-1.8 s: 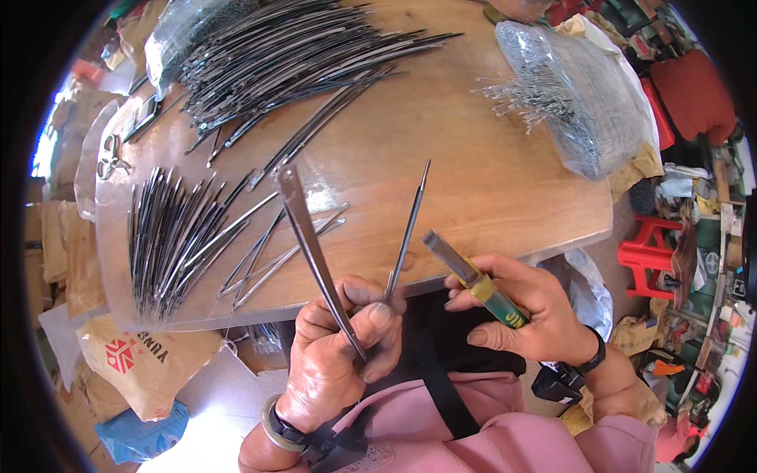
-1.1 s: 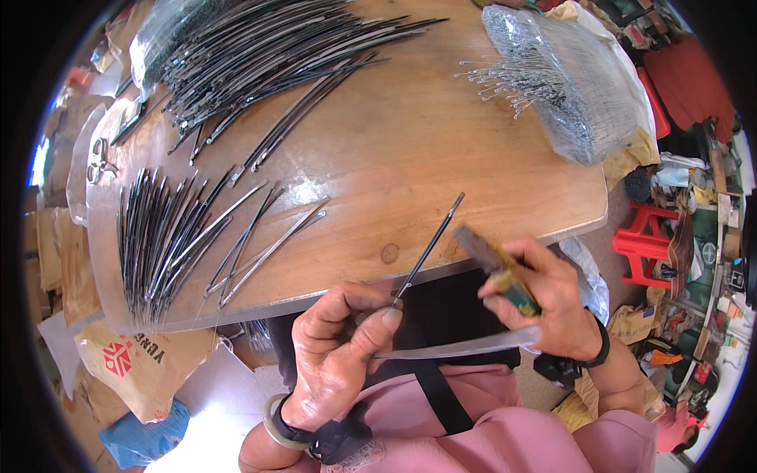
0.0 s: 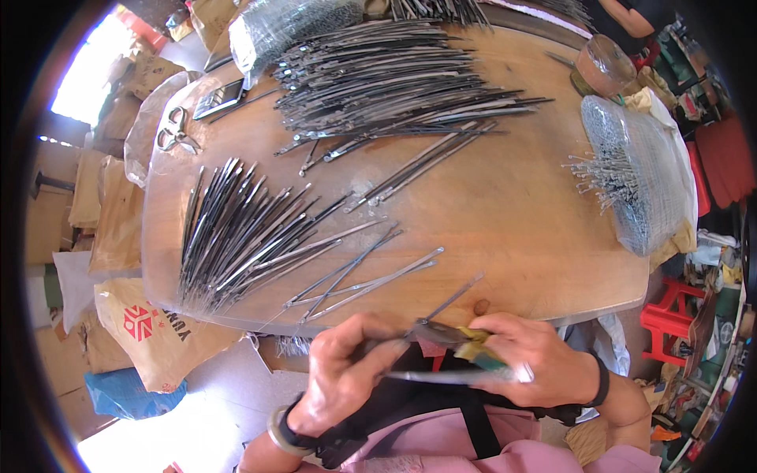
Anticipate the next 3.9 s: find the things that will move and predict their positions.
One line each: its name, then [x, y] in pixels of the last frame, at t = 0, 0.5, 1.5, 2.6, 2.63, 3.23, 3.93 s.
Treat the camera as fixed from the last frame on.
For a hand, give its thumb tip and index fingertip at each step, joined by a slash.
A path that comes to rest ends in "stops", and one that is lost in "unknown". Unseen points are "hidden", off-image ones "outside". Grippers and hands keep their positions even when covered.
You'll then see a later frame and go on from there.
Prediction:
yellow-green handled pliers: [466, 344] [543, 289] [562, 129] [656, 277] [656, 280] [569, 288] [501, 319]
hinged metal umbrella rib: [408, 352] [360, 250] hidden hidden hidden hidden hidden
hinged metal umbrella rib: [414, 163] [414, 163] [394, 249] [427, 311] [426, 311] [455, 325] [469, 338]
hinged metal umbrella rib: [373, 285] [375, 251] hidden hidden hidden hidden hidden
hinged metal umbrella rib: [345, 266] [353, 242] hidden hidden hidden hidden hidden
thin silver wire: hidden hidden hidden [541, 335] [539, 334] [499, 343] [450, 379]
left hand: [388, 338]/[385, 337] [355, 285]/[344, 241] [326, 290]/[319, 295] [461, 358]/[455, 342] [458, 359]/[453, 345] [456, 363]/[456, 355] [449, 369]/[464, 346]
right hand: [483, 380]/[493, 347] [521, 328]/[531, 313] [592, 164]/[589, 147] [629, 314]/[624, 301] [625, 317]/[619, 304] [531, 339]/[535, 326] [535, 350]/[534, 328]

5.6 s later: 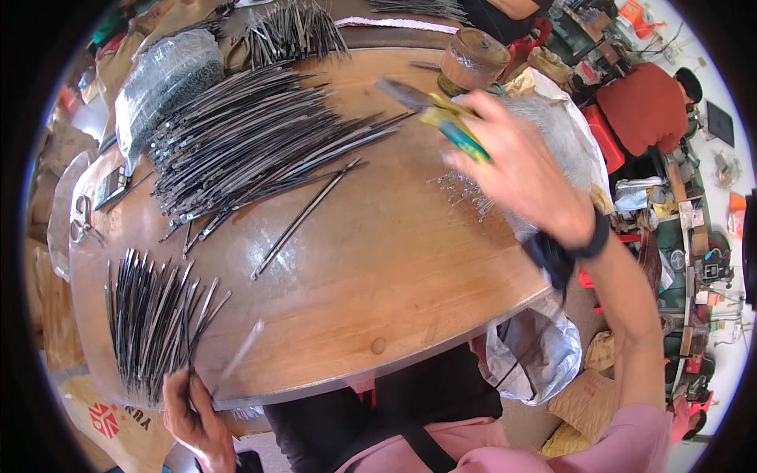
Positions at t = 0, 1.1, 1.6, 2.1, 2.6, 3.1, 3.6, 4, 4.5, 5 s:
yellow-green handled pliers: [438, 116] [555, 288] [552, 291] [407, 351] [402, 397] [473, 367] [432, 389] [400, 371] [415, 374] [488, 216]
hinged metal umbrella rib: [304, 218] [291, 338] [355, 383] [365, 382] [361, 374] [405, 389] [402, 389] [307, 351] [307, 323] [257, 347]
thin silver wire: hidden hidden [449, 367] [403, 390] hidden hidden hidden hidden hidden hidden
left hand: [193, 384]/[186, 374] [296, 410]/[280, 357] [392, 411]/[393, 396] [395, 421]/[397, 412] [399, 410]/[408, 386] [397, 391]/[397, 392] [391, 391]/[384, 387] [322, 352]/[325, 350] [339, 322]/[343, 340] [210, 353]/[195, 337]
right hand: [459, 181]/[465, 162] [559, 313]/[551, 314] [518, 340]/[514, 328] [452, 361]/[446, 347] [441, 390]/[434, 381] [470, 396]/[465, 370] [445, 414]/[438, 387] [403, 416]/[395, 380] [425, 403]/[425, 374] [508, 226]/[514, 216]

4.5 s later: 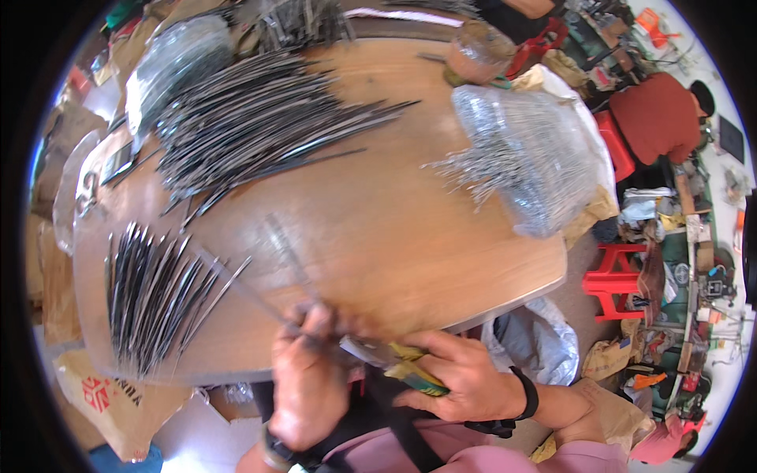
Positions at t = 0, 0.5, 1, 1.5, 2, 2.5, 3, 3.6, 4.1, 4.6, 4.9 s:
yellow-green handled pliers: [397, 363] [480, 204] [613, 230] [598, 273] [540, 265] [583, 270] [568, 293] [407, 345] [391, 375] [447, 363] [425, 377]
hinged metal umbrella rib: [290, 302] [239, 322] stops
hinged metal umbrella rib: hidden hidden hidden hidden [225, 260] [361, 362] [368, 383] [367, 374] [367, 358] [372, 374] [377, 383]
thin silver wire: hidden hidden hidden [482, 282] [439, 350] [451, 352] [454, 365] [406, 381] [358, 435] hidden hidden
left hand: [321, 301]/[324, 321] [196, 326]/[182, 310] [226, 185]/[223, 180] [229, 184]/[234, 166] [222, 294]/[217, 268] [372, 397]/[368, 363] [387, 399]/[391, 384] [391, 417]/[396, 405] [383, 395]/[392, 372] [362, 377]/[369, 372] [362, 381]/[366, 372]
right hand: [406, 394]/[408, 364] [502, 216]/[507, 205] [581, 242]/[588, 230] [554, 310]/[554, 300] [528, 301]/[515, 299] [557, 316]/[546, 299] [518, 345]/[520, 328] [459, 355]/[445, 342] [438, 382]/[428, 369] [444, 397]/[443, 364] [438, 411]/[432, 382]

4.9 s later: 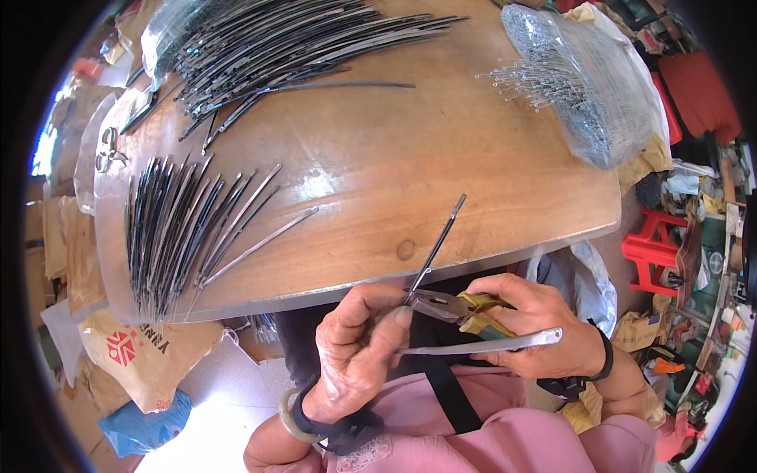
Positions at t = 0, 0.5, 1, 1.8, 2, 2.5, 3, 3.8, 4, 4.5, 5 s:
yellow-green handled pliers: [471, 313] [467, 307] [420, 292] [431, 283] [498, 259] [537, 119] [684, 147] [645, 197] [635, 204] [588, 223] [460, 263]
hinged metal umbrella rib: [416, 317] [412, 316] [367, 292] [339, 206] [285, 207] [228, 239] [254, 227] stops
hinged metal umbrella rib: hidden hidden hidden hidden hidden hidden hidden [367, 234] [385, 258] [417, 282] [423, 295]
thin silver wire: hidden hidden hidden hidden hidden hidden hidden [525, 266] [511, 289] [486, 289] [449, 307]
left hand: [400, 313]/[406, 302] [393, 312]/[399, 307] [354, 289]/[356, 285] [362, 227]/[377, 217] [305, 243]/[309, 244] [200, 278]/[176, 247] [260, 89]/[256, 82] [388, 311]/[386, 238] [414, 327]/[412, 281] [422, 325]/[417, 318] [422, 339]/[425, 320]
right hand: [481, 356]/[478, 320] [477, 348]/[478, 314] [447, 332]/[446, 297] [427, 315]/[431, 286] [487, 297]/[496, 265] [567, 143]/[568, 124] [649, 142]/[659, 136] [630, 243]/[621, 222] [613, 264]/[605, 242] [543, 274]/[550, 252] [506, 284]/[498, 266]

